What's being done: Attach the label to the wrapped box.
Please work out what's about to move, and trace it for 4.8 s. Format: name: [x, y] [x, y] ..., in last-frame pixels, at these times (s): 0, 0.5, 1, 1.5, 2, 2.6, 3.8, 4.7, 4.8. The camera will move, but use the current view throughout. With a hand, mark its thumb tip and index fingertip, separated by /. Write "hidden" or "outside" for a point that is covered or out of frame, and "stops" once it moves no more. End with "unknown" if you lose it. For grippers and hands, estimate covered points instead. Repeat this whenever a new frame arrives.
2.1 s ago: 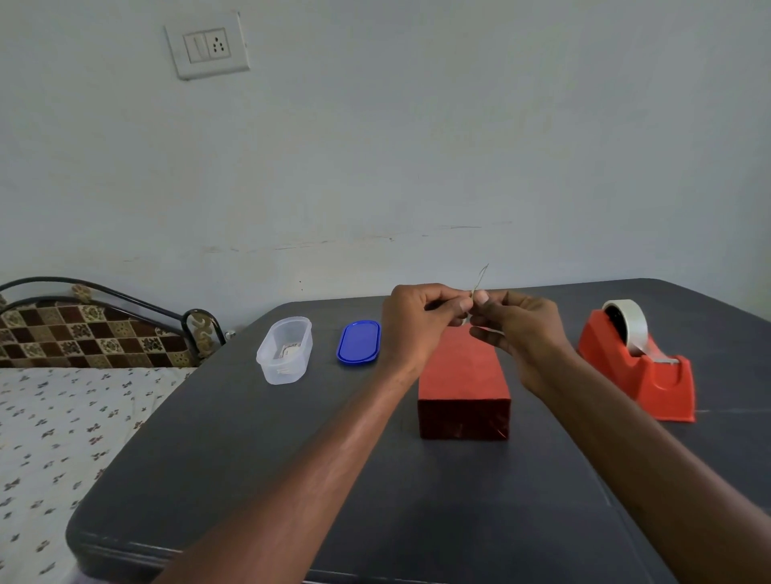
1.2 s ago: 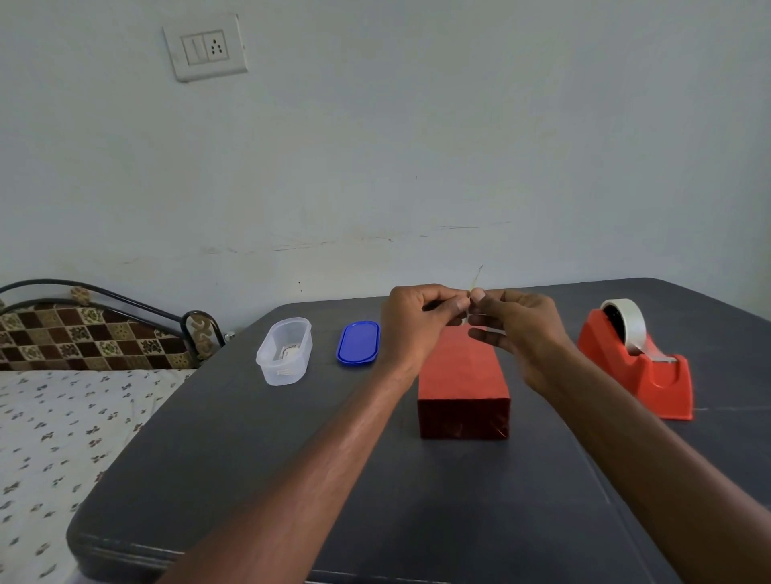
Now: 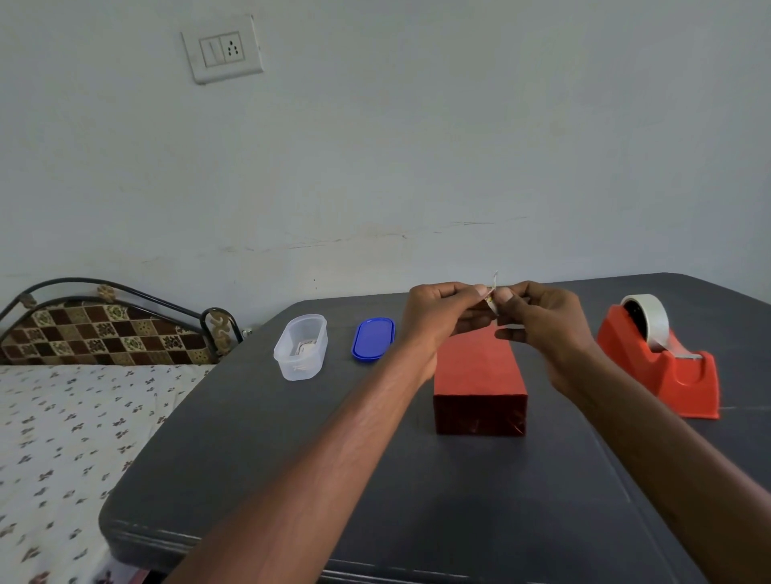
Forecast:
left hand: [484, 292]/[487, 299] [487, 295]/[491, 302] [484, 293]/[487, 300] [485, 293]/[487, 302] [488, 294]/[489, 301] [489, 295]/[490, 301] [495, 305]/[496, 303] [485, 294]/[488, 289] [484, 299]/[490, 290]
right hand: [500, 290]/[493, 305] [501, 294]/[499, 304] [496, 296]/[496, 303] [499, 294]/[496, 303] [505, 298]/[500, 304] [504, 299]/[501, 305] [508, 283]/[504, 302] [498, 299]/[500, 287] [498, 298]/[501, 288]

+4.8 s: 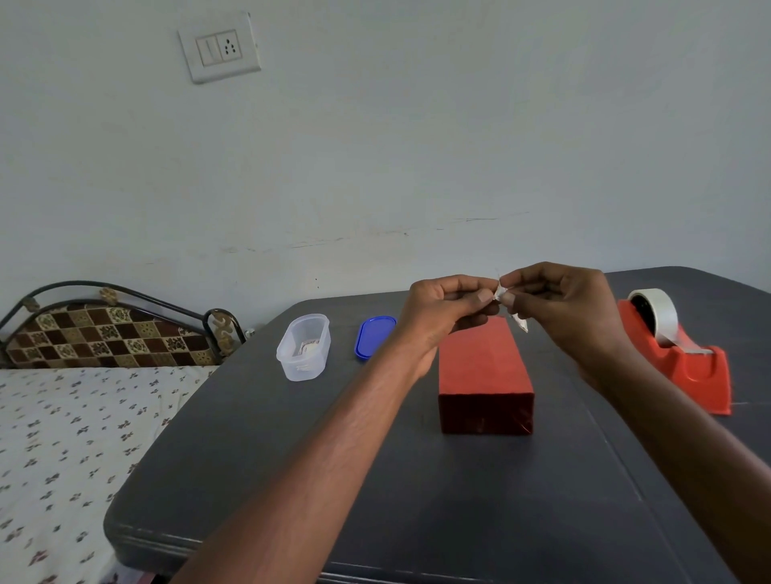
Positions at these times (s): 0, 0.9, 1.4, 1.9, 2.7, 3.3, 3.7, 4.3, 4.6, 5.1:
white printed label: [505, 299] [502, 304] [492, 314] [493, 314] [518, 322] [518, 325] [522, 325] [507, 309] [510, 314] [504, 308]
right hand: [503, 295]/[506, 285] [498, 296]/[503, 288] [506, 299]/[503, 292] [510, 299]/[507, 294] [512, 295]/[514, 295] [512, 295]/[514, 299] [514, 293]/[514, 296] [515, 288]/[515, 293] [515, 288]/[513, 296] [513, 291]/[512, 299]

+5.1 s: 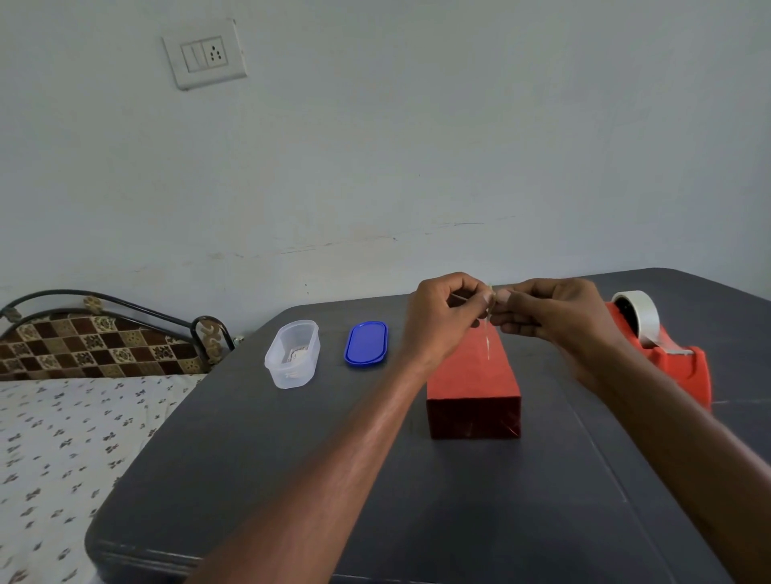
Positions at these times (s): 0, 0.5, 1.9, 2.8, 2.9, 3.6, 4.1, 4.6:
white printed label: [489, 313] [495, 294] [456, 309] [456, 308] [458, 315] [460, 330] [465, 330] [449, 330]
pale yellow backing paper: hidden [469, 297] [399, 398] stops
blue oval lid: [366, 343] [366, 343] [366, 343] [366, 343] [366, 343] [366, 343] [366, 343] [378, 331]
left hand: [483, 295]/[488, 299] [445, 291]/[452, 299] [442, 315]/[441, 322] [436, 315]/[429, 312] [437, 322]/[432, 320] [440, 331]/[429, 329] [460, 337]/[458, 321] [381, 339]/[374, 341]
right hand: [498, 296]/[497, 303] [515, 298]/[511, 307] [462, 324]/[460, 327] [483, 306]/[484, 313] [486, 316]/[488, 323] [485, 330]/[495, 341] [476, 335]/[474, 321] [450, 315]/[457, 314]

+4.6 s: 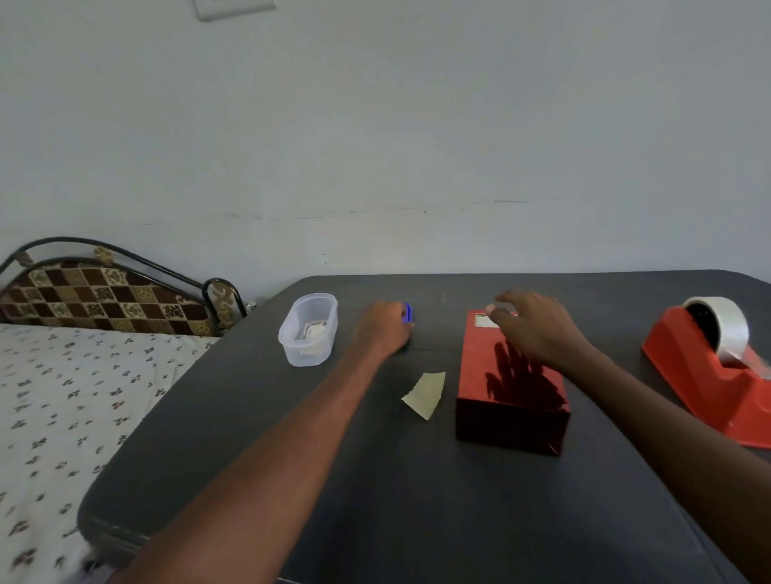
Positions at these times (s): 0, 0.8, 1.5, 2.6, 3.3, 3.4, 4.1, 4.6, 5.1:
blue oval lid: [406, 314] [354, 299] [308, 314] [301, 327] [280, 318] stops
clear plastic container: [308, 330] [308, 330] [307, 347] [297, 363] [276, 351] [274, 353] [285, 343] stops
left hand: [409, 323]/[400, 325] [327, 295]/[329, 304] [290, 321]/[280, 327] [282, 333]/[276, 339] [255, 320]/[256, 326] [252, 320]/[252, 327] [441, 286]/[439, 293] [681, 312]/[675, 356] [681, 319]/[710, 362]
right hand: [494, 306]/[501, 305] [375, 316]/[386, 321] [329, 316]/[335, 319] [313, 343]/[322, 338] [284, 327]/[298, 329] [281, 327]/[296, 329] [478, 293]/[485, 302] [735, 374]/outside [723, 397]/outside

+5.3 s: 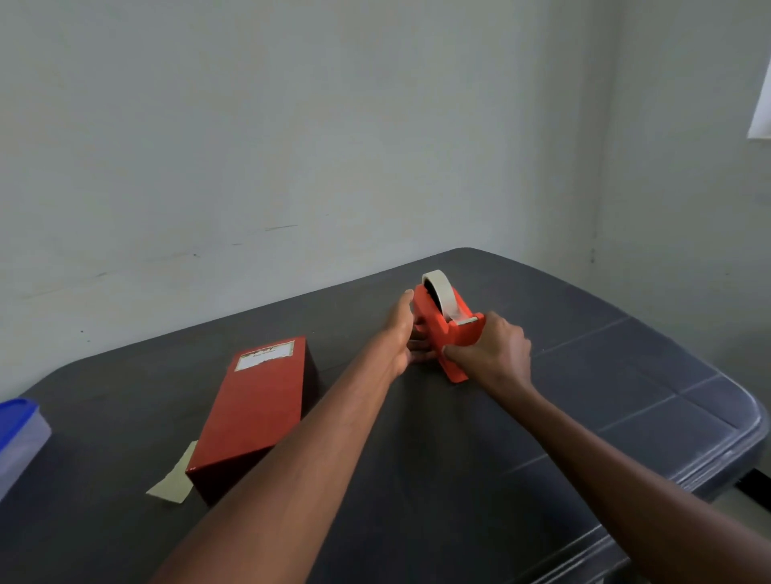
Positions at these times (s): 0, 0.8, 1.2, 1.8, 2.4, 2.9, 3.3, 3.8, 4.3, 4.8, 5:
white printed label: [265, 355] [265, 355] [265, 355] [265, 355] [262, 328] [266, 294] stops
pale yellow backing paper: [176, 478] [176, 478] [176, 478] [176, 478] [176, 478] [176, 478] [176, 478] [182, 469] [107, 325] [174, 100] [295, 21]
red wrapped box: [251, 412] [251, 412] [251, 412] [271, 416] [275, 373] [272, 327] [267, 315] stops
orange tape dispenser: [447, 326] [488, 295] stops
left hand: [412, 292]/[440, 322] [453, 267]/[478, 288] [381, 254]/[403, 276] [242, 387]/[237, 367] [258, 365]/[241, 350] [260, 317]/[248, 307] [220, 353]/[222, 343] [190, 459]/[189, 455] [118, 332]/[127, 339] [199, 146]/[199, 140] [303, 81]/[292, 77]
right hand: [445, 347]/[475, 333] [488, 311]/[520, 292] [432, 284]/[453, 265] [262, 392]/[277, 359] [269, 364]/[277, 355] [270, 319]/[278, 315] [247, 332]/[251, 328] [208, 452]/[203, 451] [127, 328]/[134, 332] [179, 100]/[191, 120] [297, 24]/[300, 50]

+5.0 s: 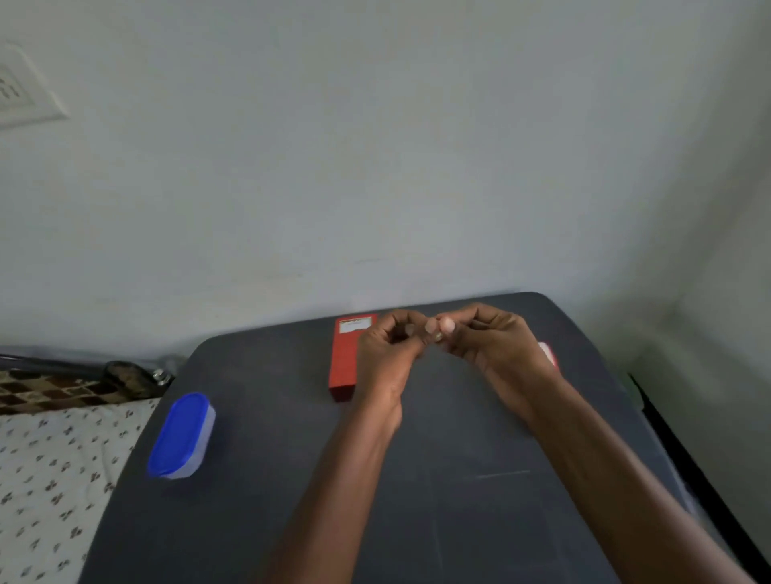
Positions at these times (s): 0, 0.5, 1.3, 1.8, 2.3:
pale yellow backing paper: [438, 330] outside outside outside [663, 351]
left hand: [433, 330]/[424, 330] outside outside [741, 319]/[731, 317] [641, 354]/[629, 352]
right hand: [440, 328]/[436, 327] outside outside outside [666, 349]/[672, 353]

